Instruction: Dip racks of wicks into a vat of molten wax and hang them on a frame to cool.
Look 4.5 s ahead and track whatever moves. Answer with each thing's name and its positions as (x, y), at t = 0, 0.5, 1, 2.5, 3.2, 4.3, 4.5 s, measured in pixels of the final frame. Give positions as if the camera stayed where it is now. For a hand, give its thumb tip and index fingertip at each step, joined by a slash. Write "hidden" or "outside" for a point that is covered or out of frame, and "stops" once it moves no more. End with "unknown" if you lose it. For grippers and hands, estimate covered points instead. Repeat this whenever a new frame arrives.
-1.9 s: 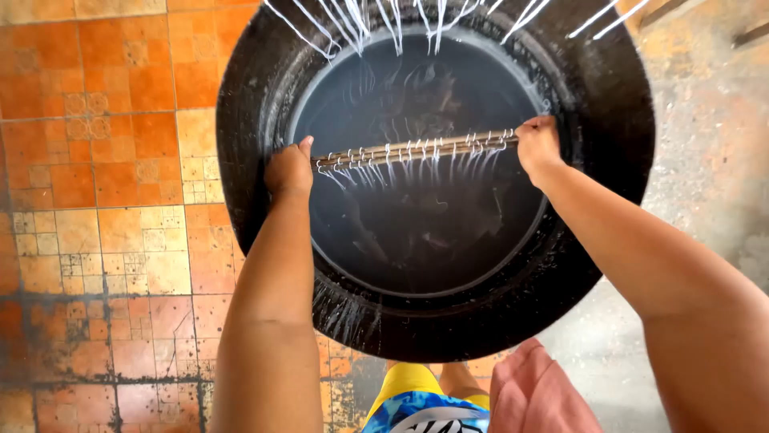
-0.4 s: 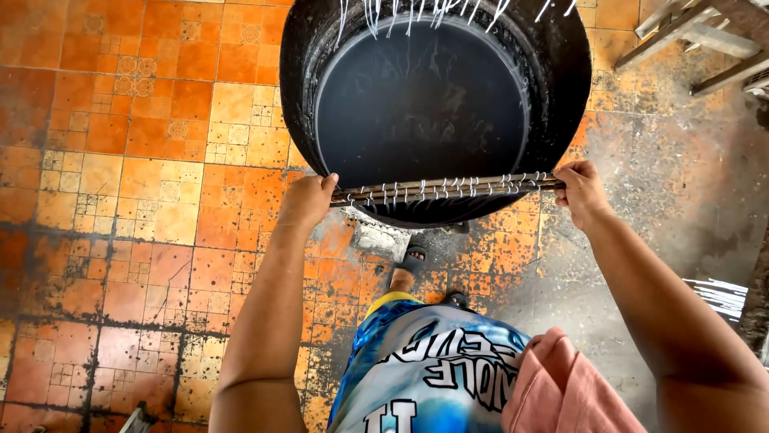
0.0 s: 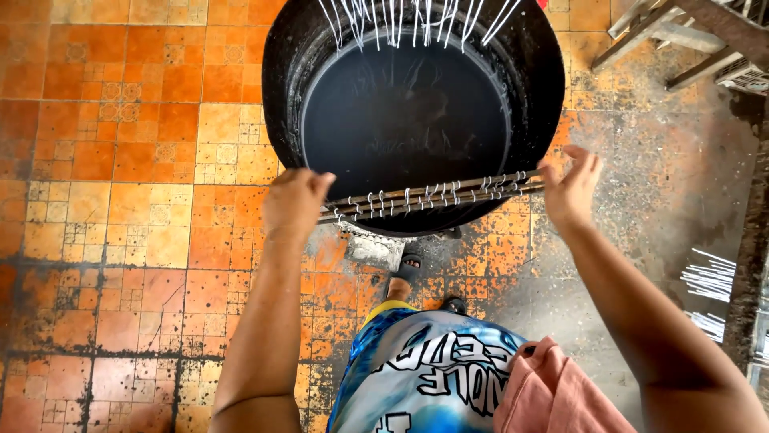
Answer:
wooden rod with white wicks: (433, 190) (434, 192) (429, 135) (416, 109) (380, 93) (358, 32) (347, 28)
left hand: (333, 177)/(318, 185) (403, 197)/(406, 192) (393, 149)/(398, 144) (379, 116)/(383, 112) (327, 91)/(336, 88) (476, 96)/(512, 79) (485, 100)/(526, 83)
right hand: (541, 164)/(565, 155) (440, 235)/(455, 192) (440, 239)/(455, 192) (506, 207)/(513, 184) (551, 108)/(553, 85) (538, 89)/(533, 65) (538, 90)/(542, 57)

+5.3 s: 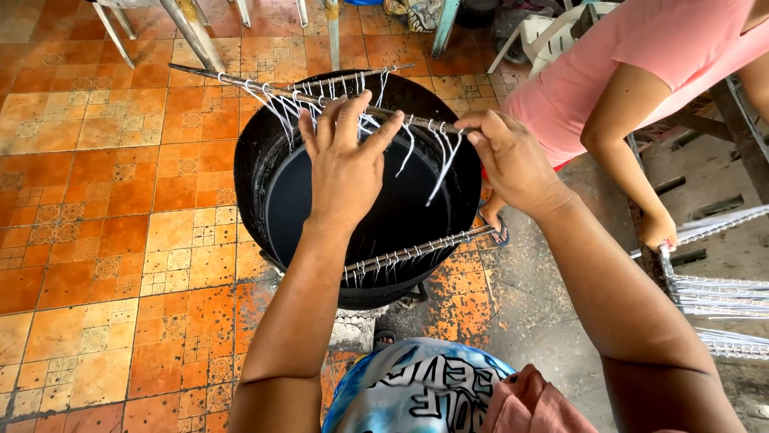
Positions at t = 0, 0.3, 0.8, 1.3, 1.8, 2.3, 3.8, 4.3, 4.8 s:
wooden rod with white wicks: (330, 103) (331, 99) (329, 120) (323, 157) (320, 153) (335, 155) (341, 169) stops
left hand: (375, 141)/(402, 120) (371, 138)/(396, 112) (371, 174)/(370, 136) (352, 192)/(357, 161) (336, 200)/(334, 173) (300, 194)/(287, 162) (321, 198)/(317, 165) (308, 194)/(310, 167) (317, 188)/(318, 169)
right hand: (469, 133)/(457, 121) (479, 136)/(465, 124) (459, 159)/(449, 148) (441, 188)/(428, 179) (446, 191)/(433, 181) (467, 192)/(454, 184) stops

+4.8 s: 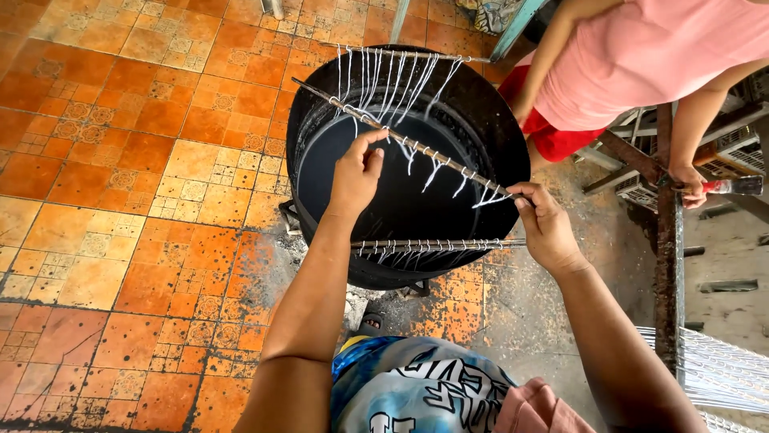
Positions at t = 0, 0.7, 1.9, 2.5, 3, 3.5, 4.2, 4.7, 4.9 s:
wooden rod with white wicks: (400, 138) (400, 141) (397, 136) (392, 130) (402, 122) (399, 116) (425, 90) (460, 85) (505, 101)
left hand: (379, 153)/(386, 134) (369, 154)/(375, 126) (400, 170)/(412, 138) (414, 176)/(431, 147) (435, 186)/(460, 155) (425, 202)/(443, 186) (374, 206)/(387, 195) (380, 210)/(395, 199) (384, 215)/(398, 204)
right hand: (523, 202)/(512, 192) (520, 200)/(508, 191) (519, 196)/(507, 186) (516, 194)/(505, 184) (518, 190)/(507, 178) (516, 187)/(505, 175) (547, 181)/(539, 166) (589, 205)/(584, 188) (646, 258)/(639, 234)

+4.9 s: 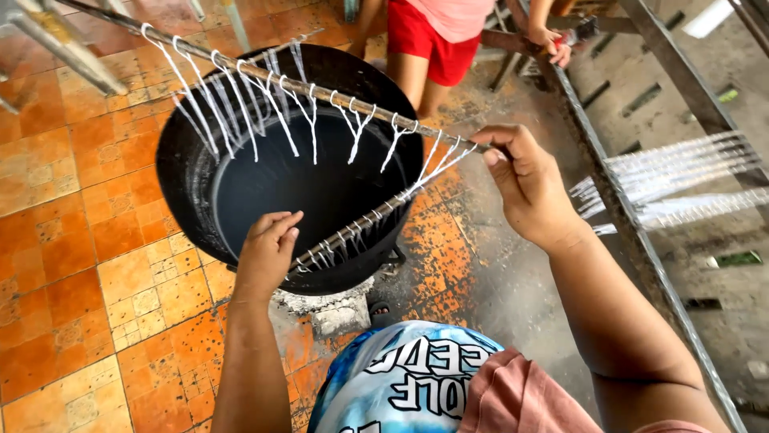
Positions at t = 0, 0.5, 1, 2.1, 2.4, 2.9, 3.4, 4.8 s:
wooden rod with white wicks: (294, 85) (618, 237) outside outside outside outside outside outside
knife: (709, 18) (709, 18) (709, 18) (709, 18) outside outside outside outside
left hand: (295, 233)/(301, 216) (447, 288)/(463, 279) (606, 377)/(618, 377) outside outside outside (759, 428)/(759, 412) outside
right hand: (493, 150)/(477, 133) outside outside outside outside outside outside outside

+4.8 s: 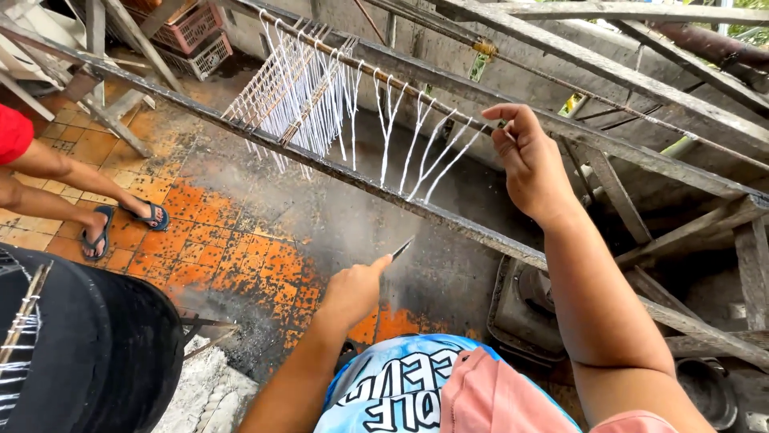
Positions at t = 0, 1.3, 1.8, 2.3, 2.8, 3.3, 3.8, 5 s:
wooden rod with white wicks: (375, 73) (400, 100) (402, 99) (412, 97) (387, 106) (395, 102) (395, 98) (385, 96)
knife: (394, 255) (412, 190) (425, 201) (399, 236) (423, 189) (375, 237) (408, 171) (401, 192)
left hand: (364, 279)/(388, 261) (374, 237)/(400, 200) (387, 235)/(413, 209) (373, 256)/(392, 239) (387, 233)/(412, 203) (349, 268)/(369, 249) (373, 226)/(394, 191) (372, 234)/(393, 204)
right hand: (497, 133)/(489, 116) (529, 173)/(517, 157) (536, 173)/(524, 158) (541, 169)/(529, 155) (534, 180)/(522, 165) (535, 177)/(522, 161) (539, 177)/(526, 161) (532, 171)/(519, 152)

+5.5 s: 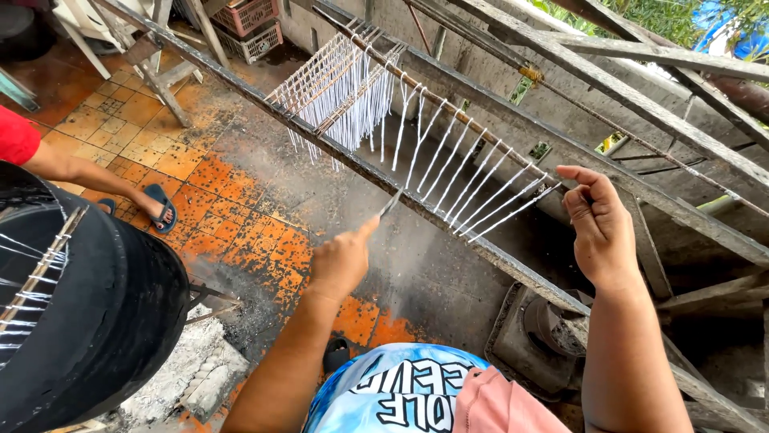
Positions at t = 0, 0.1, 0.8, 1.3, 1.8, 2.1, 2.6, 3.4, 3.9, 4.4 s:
wooden rod with white wicks: (437, 100) (437, 102) (434, 102) (427, 129) (417, 132) (424, 134) (426, 127) (382, 179) (362, 186) (356, 189)
knife: (387, 209) (394, 176) (380, 228) (373, 156) (373, 162) (371, 197) (347, 225) (234, 134) (246, 150) (250, 153)
left hand: (357, 242)/(374, 217) (359, 228)/(377, 191) (344, 257)/(370, 234) (342, 207)/(357, 170) (340, 208)/(360, 173) (331, 238)/(362, 205) (312, 258)/(338, 232) (263, 189)/(272, 141) (270, 206)/(284, 167) (262, 213)/(284, 172)
right hand: (570, 193)/(562, 173) (571, 195)/(560, 175) (576, 203)/(565, 182) (562, 213)/(550, 192) (561, 219)/(544, 199) (575, 220)/(558, 201) (576, 216)/(559, 197) (521, 225)/(503, 215) (504, 222)/(484, 214) (492, 222)/(473, 214)

